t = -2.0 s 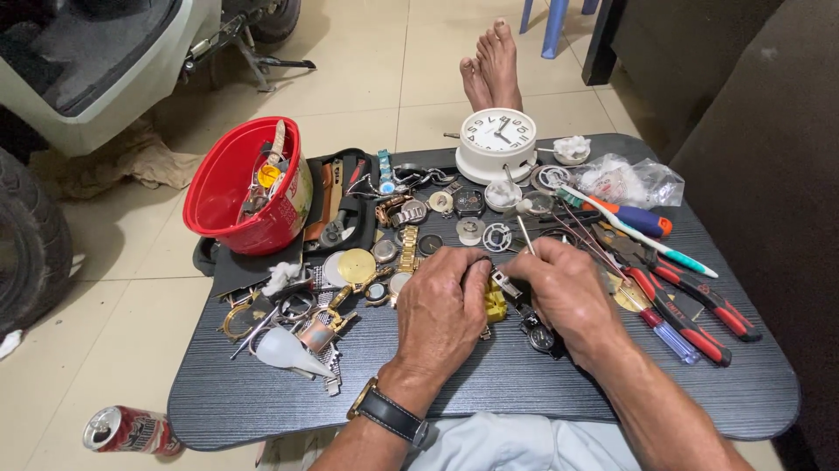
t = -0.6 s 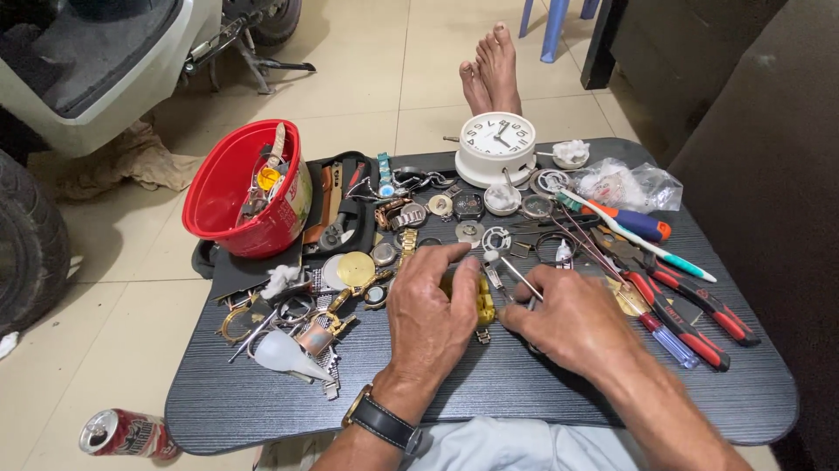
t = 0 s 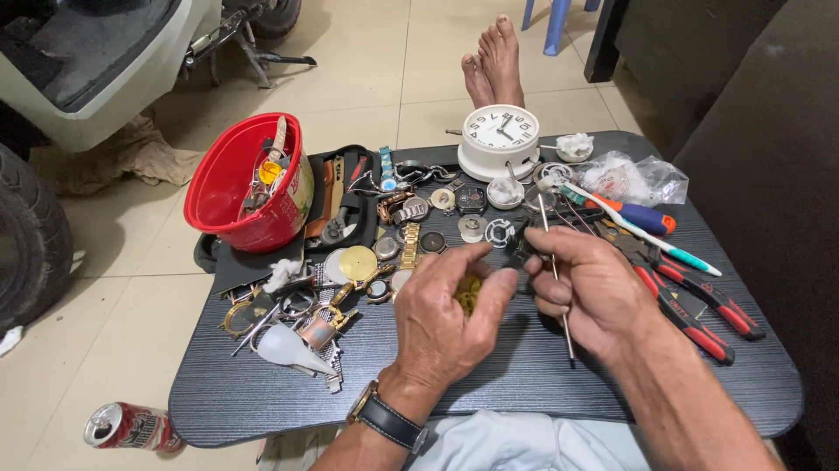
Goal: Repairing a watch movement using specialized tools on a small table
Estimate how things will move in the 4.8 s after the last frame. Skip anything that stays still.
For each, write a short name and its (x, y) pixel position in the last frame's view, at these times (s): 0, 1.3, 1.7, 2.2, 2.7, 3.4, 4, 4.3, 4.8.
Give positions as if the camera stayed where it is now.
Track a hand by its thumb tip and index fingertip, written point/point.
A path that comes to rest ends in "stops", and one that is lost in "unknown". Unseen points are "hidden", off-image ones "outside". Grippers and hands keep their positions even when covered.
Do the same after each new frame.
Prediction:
small watchmaker's hammer: (554, 268) (549, 269) (555, 266) (549, 264) (517, 262) (521, 261) (569, 266) (552, 268) (556, 272)
black wristwatch with link band: (516, 251) (467, 268) (464, 278) (461, 283) (454, 286) (456, 285) (468, 281) (455, 290) (460, 271)
yellow slotted band holder block: (469, 292) (469, 292) (469, 292) (467, 290) (465, 290) (467, 291) (470, 286) (468, 284) (461, 275)
small metal pin punch: hidden hidden hidden hidden hidden hidden (540, 249) (519, 255) (518, 256)
left hand: (510, 269)/(493, 247) (440, 284)/(446, 272) (434, 291)/(439, 280) (435, 290)/(439, 280) (437, 293)/(439, 284) (443, 296)/(444, 288) (443, 280)/(442, 274) (477, 298)/(457, 268) (482, 316)/(438, 247)
right hand: (531, 233)/(527, 242) (516, 260)/(524, 263) (517, 261)/(525, 272) (504, 268)/(511, 272) (483, 274)/(495, 283) (491, 267)/(500, 280) (545, 230)/(531, 232) (526, 240)/(514, 245) (524, 240)/(516, 246)

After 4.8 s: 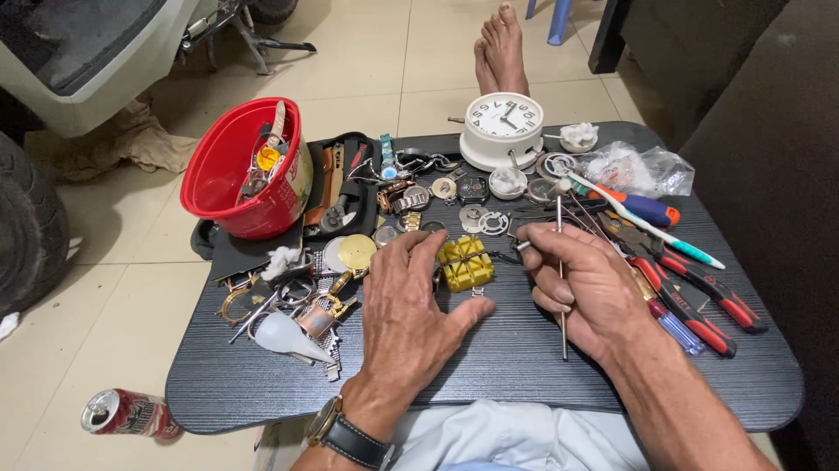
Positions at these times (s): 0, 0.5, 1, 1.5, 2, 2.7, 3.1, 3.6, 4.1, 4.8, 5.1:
small watchmaker's hammer: (561, 262) (543, 252) (536, 246) (524, 256) (525, 255) (519, 254) (521, 254) stops
small metal pin punch: (522, 245) (488, 258) (455, 239) (450, 231) (450, 231) (420, 238) (419, 241) stops
left hand: (484, 305)/(441, 235) (490, 275)/(497, 274) (447, 244)/(454, 248) (449, 238)/(449, 234) (452, 240)/(451, 234) (421, 242)/(423, 239) stops
right hand: (528, 229)/(521, 235) (499, 254)/(503, 257) (499, 245)/(494, 248) (482, 264)/(488, 245) (485, 266)/(491, 246) (480, 257)/(491, 244) (479, 256)/(488, 248) (493, 252)/(486, 258) (497, 250)/(491, 260) stops

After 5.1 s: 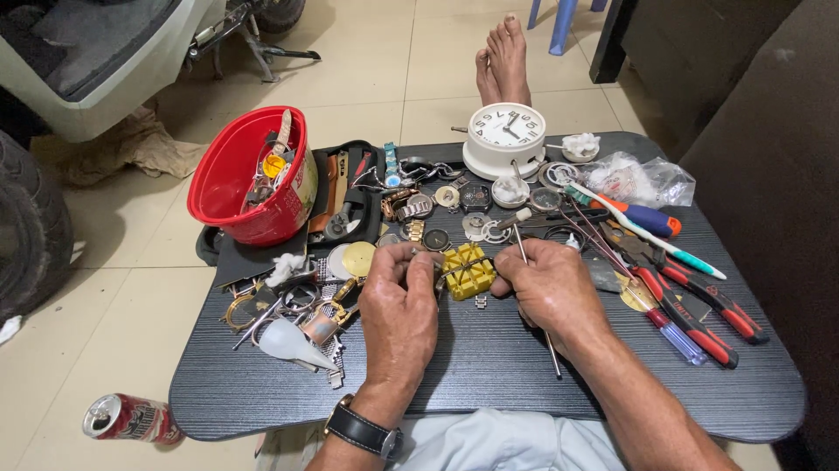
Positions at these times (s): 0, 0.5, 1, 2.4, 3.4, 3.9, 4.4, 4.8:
small watchmaker's hammer: (524, 258) (524, 258) (524, 258) (524, 256) (521, 253) (484, 249) (484, 246) (493, 238)
small metal pin punch: (417, 251) (418, 252) (419, 251) (430, 251) (446, 250) (455, 255) stops
left hand: (422, 256)/(426, 254) (423, 257)/(426, 257) (424, 256)/(427, 257) (431, 256)/(432, 256) (446, 260)/(447, 254) (454, 265)/(453, 255) stops
right hand: (499, 260)/(495, 271) (499, 259)/(494, 272) (499, 259)/(494, 272) (498, 260)/(494, 274) (497, 252)/(497, 286) (492, 265)/(483, 257) (494, 263)/(489, 261) (510, 249)/(505, 249)

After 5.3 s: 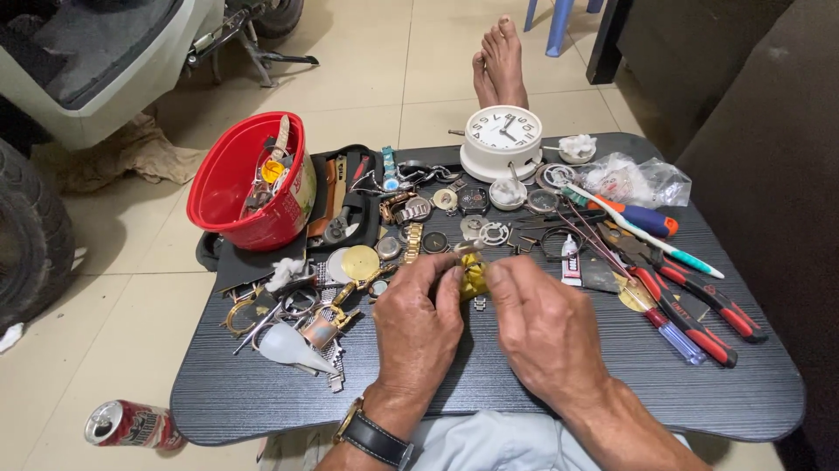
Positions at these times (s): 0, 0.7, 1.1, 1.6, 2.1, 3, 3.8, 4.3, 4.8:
small watchmaker's hammer: (481, 258) (478, 258) (500, 240) (509, 241) (490, 257) (507, 250) (498, 254) (492, 258) (490, 257)
left hand: (455, 272)/(460, 262) (449, 271)/(452, 263) (451, 271)/(453, 262) (447, 271)/(445, 261) (450, 269)/(450, 257) (451, 268)/(452, 258) (460, 269)/(447, 248) (457, 268)/(457, 254) (456, 268)/(456, 256)
right hand: (494, 273)/(495, 281) (491, 278)/(489, 293) (507, 255)/(505, 264) (511, 257)/(513, 251) (504, 276)/(497, 264) (521, 278)/(516, 259) (509, 274)/(504, 271) (503, 279)/(496, 271) (504, 282)/(506, 265)

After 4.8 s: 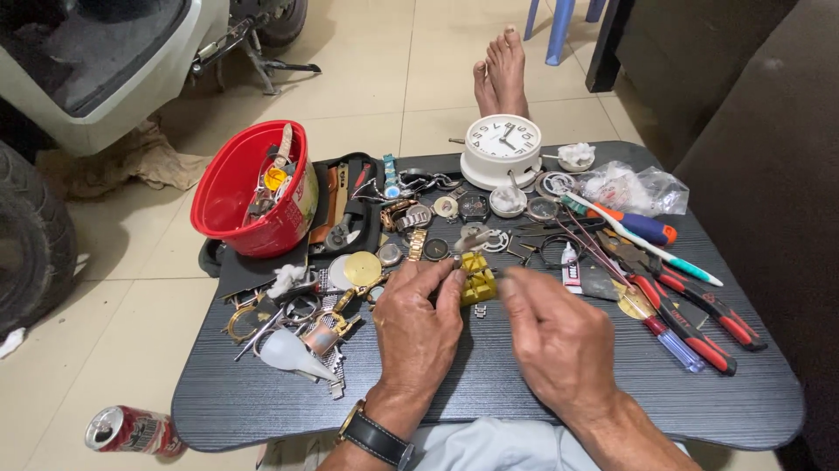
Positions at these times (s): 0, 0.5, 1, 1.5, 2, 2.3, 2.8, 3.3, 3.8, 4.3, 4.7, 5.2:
small watchmaker's hammer: (490, 263) (498, 263) (500, 257) (516, 254) (516, 253) (514, 252) (507, 260) (487, 274) (519, 266) (495, 250) (501, 254) (494, 247)
black wristwatch with link band: (477, 275) (478, 273) (477, 272) (476, 269) (481, 275) (481, 277) (485, 279) (488, 305) (481, 276) (482, 269) stops
small metal pin punch: (456, 263) (456, 262) (454, 262) (439, 257) (440, 256) (447, 257) (459, 258) stops
right hand: (504, 288)/(506, 271) (510, 284)/(505, 268) (516, 281)/(507, 273) (522, 270)/(512, 271) (520, 271)/(510, 274) (518, 271)/(508, 274) (520, 285)/(514, 271) (501, 293)/(498, 297) (497, 293)/(505, 289) (511, 268)/(500, 254) (509, 273)/(504, 262) (499, 261)/(501, 255)

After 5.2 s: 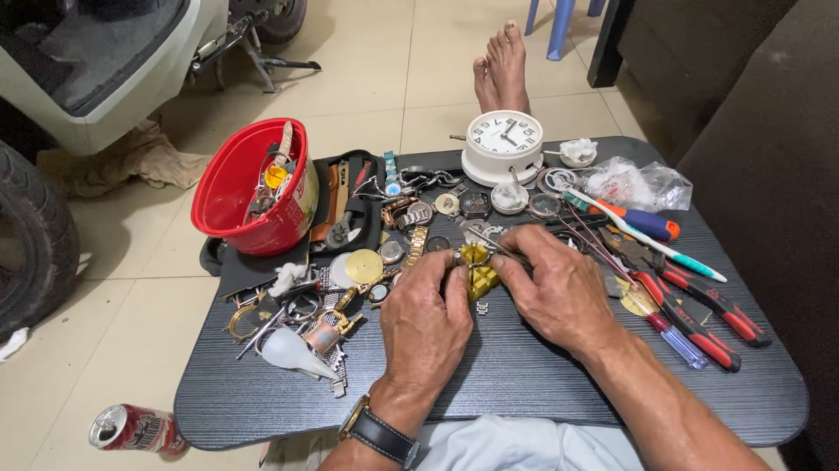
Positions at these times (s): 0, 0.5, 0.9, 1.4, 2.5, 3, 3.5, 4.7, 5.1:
small watchmaker's hammer: (496, 246) (487, 248) (506, 244) (506, 241) (494, 255) (500, 262) (508, 249) (503, 262) (504, 261)
small metal pin punch: (458, 258) (451, 256) (458, 260) (460, 260) (466, 262) (466, 262) (471, 263) (427, 257) (444, 276)
left hand: (457, 272)/(458, 266) (451, 268)/(451, 266) (457, 272)/(455, 268) (459, 274)/(458, 267) (466, 273)/(468, 267) (465, 276)/(468, 267) (469, 274)/(471, 266) (435, 265)/(429, 236) (438, 285)/(444, 264)
right hand: (500, 260)/(503, 254) (489, 262)/(485, 252) (498, 262)/(503, 266) (501, 256)/(506, 260) (512, 270)/(511, 271) (518, 275)/(512, 272) (510, 260)/(518, 270) (490, 259)/(504, 272) (488, 261)/(503, 275)

